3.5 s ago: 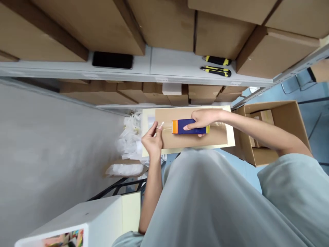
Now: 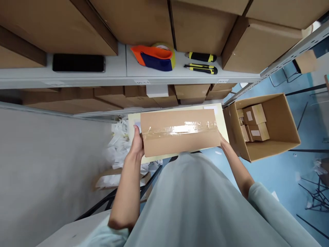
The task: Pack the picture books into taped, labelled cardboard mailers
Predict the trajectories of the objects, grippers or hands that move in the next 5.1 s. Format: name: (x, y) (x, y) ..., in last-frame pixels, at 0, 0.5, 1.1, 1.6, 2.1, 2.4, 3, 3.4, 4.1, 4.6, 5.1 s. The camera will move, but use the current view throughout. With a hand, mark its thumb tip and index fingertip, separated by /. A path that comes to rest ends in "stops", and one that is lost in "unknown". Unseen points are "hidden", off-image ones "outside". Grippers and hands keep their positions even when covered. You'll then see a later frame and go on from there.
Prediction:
long brown cardboard mailer box: (180, 132) (178, 127) (181, 133) (177, 119) (176, 120) (178, 122) (200, 119) stops
picture book in translucent sleeve: (137, 126) (137, 126) (137, 126) (137, 126) (137, 126) (137, 126) (137, 126) (140, 131) (166, 116) (176, 119) (181, 130)
left hand: (138, 122)/(157, 126) (139, 134)/(147, 134) (147, 128)/(156, 130) (124, 141)/(142, 134) (139, 136)/(144, 138) (131, 139)/(141, 138) (125, 139)/(122, 138) (129, 134)/(131, 134) (127, 150)/(122, 138) (177, 135)/(179, 125) (142, 139)/(135, 136)
right hand: (214, 121)/(203, 129) (219, 126)/(211, 123) (208, 122)/(204, 126) (219, 127)/(211, 125) (213, 126)/(212, 130) (216, 128)/(218, 136) (132, 157)/(137, 151) (140, 134)/(142, 132) (123, 137)/(137, 130) (177, 123)/(176, 122) (212, 121)/(216, 114)

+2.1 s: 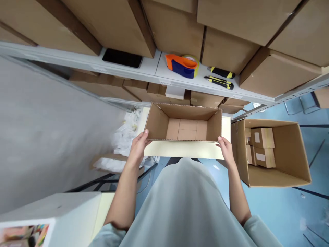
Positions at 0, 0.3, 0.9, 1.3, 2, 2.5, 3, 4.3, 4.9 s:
long brown cardboard mailer box: (184, 123) (185, 126) (207, 128) (207, 128) (207, 128) (207, 128) (207, 128) (178, 133) (174, 131)
picture book in translucent sleeve: (148, 122) (148, 122) (148, 122) (150, 126) (177, 117) (184, 123) (186, 135) (186, 135) hidden
left hand: (149, 129)/(152, 132) (141, 130)/(149, 132) (135, 129)/(132, 128) (139, 126)/(141, 126) (137, 137)/(137, 125) (182, 137)/(186, 128) (150, 132)/(145, 128) (159, 142)/(156, 138) (158, 127)/(152, 120)
right hand: (218, 137)/(216, 141) (220, 139)/(221, 148) (136, 147)/(141, 143) (149, 128)/(151, 127) (137, 125)/(150, 122) (184, 126)/(184, 125) (218, 132)/(223, 126) (203, 119)/(203, 118) (197, 135)/(201, 128)

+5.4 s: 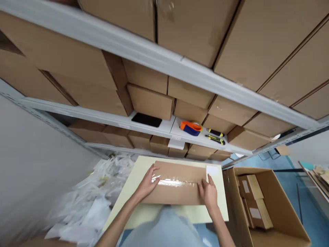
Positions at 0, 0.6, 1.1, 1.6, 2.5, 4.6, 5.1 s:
long brown cardboard mailer box: (176, 183) (175, 191) (175, 191) (175, 191) (175, 191) (179, 184) (179, 182)
orange and blue tape dispenser: (191, 128) (188, 127) (177, 164) (154, 187) (174, 195) hidden (227, 186)
left hand: (160, 176)/(159, 169) (183, 138)/(185, 136) (165, 182)/(167, 180) (126, 194)/(134, 181) (113, 186)/(117, 190) (155, 179)/(151, 180) (153, 178)/(151, 178)
right hand: (201, 180)/(200, 176) (189, 133)/(190, 128) (169, 176)/(172, 165) (157, 204)/(160, 192) (168, 206)/(178, 198) unknown

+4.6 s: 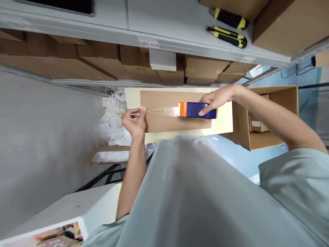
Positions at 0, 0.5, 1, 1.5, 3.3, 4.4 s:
orange and blue tape dispenser: hidden (232, 109) (224, 112) (229, 107) (168, 5) (168, 5)

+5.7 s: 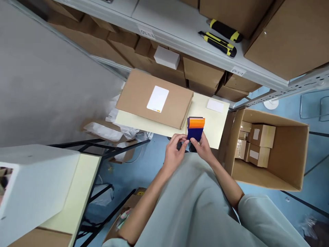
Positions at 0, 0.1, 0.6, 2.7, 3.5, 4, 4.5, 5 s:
long brown cardboard mailer box: (155, 99) (155, 99) (155, 99) (150, 98) (159, 101) (149, 99) (156, 98) (164, 102)
orange and blue tape dispenser: (195, 128) (196, 131) (193, 141) (205, 135) (211, 137) (207, 120) (212, 126) (196, 134)
left hand: (187, 140)/(187, 137) (186, 138)/(186, 133) (182, 141)/(184, 137) (181, 113)/(178, 112) (165, 129)/(162, 127) (154, 129)/(151, 125) (192, 92)/(184, 87) (184, 129)/(181, 122)
right hand: (191, 138)/(191, 132) (192, 140)/(193, 134) (196, 151)/(197, 143) (203, 141)/(205, 139) (212, 143)/(209, 140) (210, 124)/(208, 123) (214, 132)/(211, 129) (199, 139)/(193, 136)

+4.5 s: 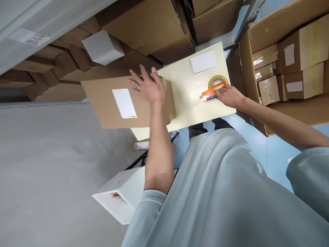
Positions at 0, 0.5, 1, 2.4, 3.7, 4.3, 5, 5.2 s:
long brown cardboard mailer box: (131, 102) (141, 101) (140, 100) (143, 107) (141, 108) (146, 108) (143, 110) (131, 117)
orange and blue tape dispenser: (214, 89) (201, 110) (199, 81) (187, 118) (197, 105) (209, 74) (184, 61) (161, 57)
left hand: (153, 65)/(144, 64) (181, 115)/(175, 109) (183, 116)/(176, 110) (165, 85)/(163, 80) (168, 89)/(163, 81) (182, 109)/(182, 103) (184, 108)/(186, 101) (168, 96)/(157, 80)
right hand: (219, 95)/(214, 92) (207, 113)/(199, 114) (206, 84)/(201, 83) (192, 119)/(189, 119) (204, 108)/(195, 105) (215, 79)/(210, 76) (184, 73)/(188, 69) (162, 62)/(172, 58)

